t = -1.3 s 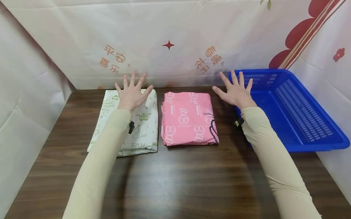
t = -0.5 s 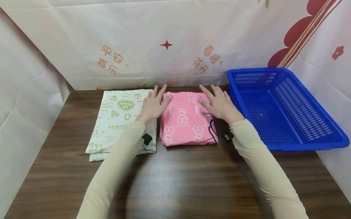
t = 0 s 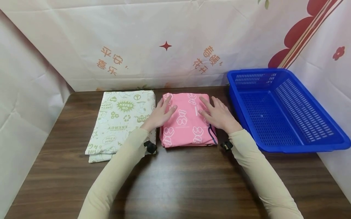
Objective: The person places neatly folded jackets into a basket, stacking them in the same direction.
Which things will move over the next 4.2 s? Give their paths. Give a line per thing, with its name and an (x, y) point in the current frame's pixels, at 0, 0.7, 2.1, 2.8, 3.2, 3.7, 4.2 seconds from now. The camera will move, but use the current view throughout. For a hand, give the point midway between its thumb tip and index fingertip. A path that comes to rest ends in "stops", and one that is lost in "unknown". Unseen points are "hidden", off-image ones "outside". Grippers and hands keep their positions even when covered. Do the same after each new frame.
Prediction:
folded pink patterned jacket: (188, 120) (188, 120) (188, 121) (185, 123) (195, 123) (209, 116) (229, 105)
left hand: (179, 100) (177, 111) (173, 113) (170, 113) (176, 113) (189, 108) (207, 97)
right hand: (206, 104) (210, 111) (211, 114) (211, 116) (220, 115) (234, 108) (255, 97)

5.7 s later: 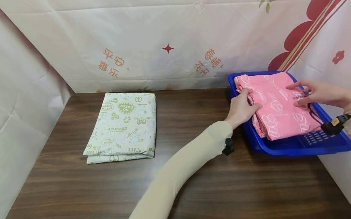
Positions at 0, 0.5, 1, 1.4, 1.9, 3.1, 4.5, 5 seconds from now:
folded pink patterned jacket: (276, 105) (272, 110) (272, 110) (268, 115) stops
left hand: (262, 98) (262, 104) (259, 107) (246, 96) (221, 100) (191, 97) (164, 94) (153, 93)

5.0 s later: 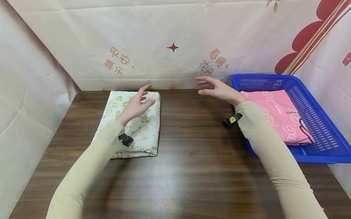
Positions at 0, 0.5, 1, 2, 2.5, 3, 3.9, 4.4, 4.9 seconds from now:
folded white jacket with green print: (128, 123) (128, 123) (128, 123) (128, 123) (129, 125) (130, 126) (140, 129) (146, 127) (154, 120)
left hand: (158, 92) (148, 94) (134, 96) (118, 109) (117, 113) (115, 117) (123, 121) (129, 119) (136, 113)
right hand: (202, 86) (189, 93) (178, 103) (161, 112) (157, 115) (159, 116) (165, 118) (171, 116) (180, 109)

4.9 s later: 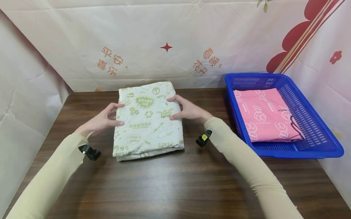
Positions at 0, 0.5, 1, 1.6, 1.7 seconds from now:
folded white jacket with green print: (149, 120) (159, 114) (168, 109) (184, 105) (187, 104)
left hand: (130, 114) (140, 107) (148, 101) (163, 97) (165, 96)
right hand: (174, 109) (186, 103) (198, 98) (214, 95) (216, 94)

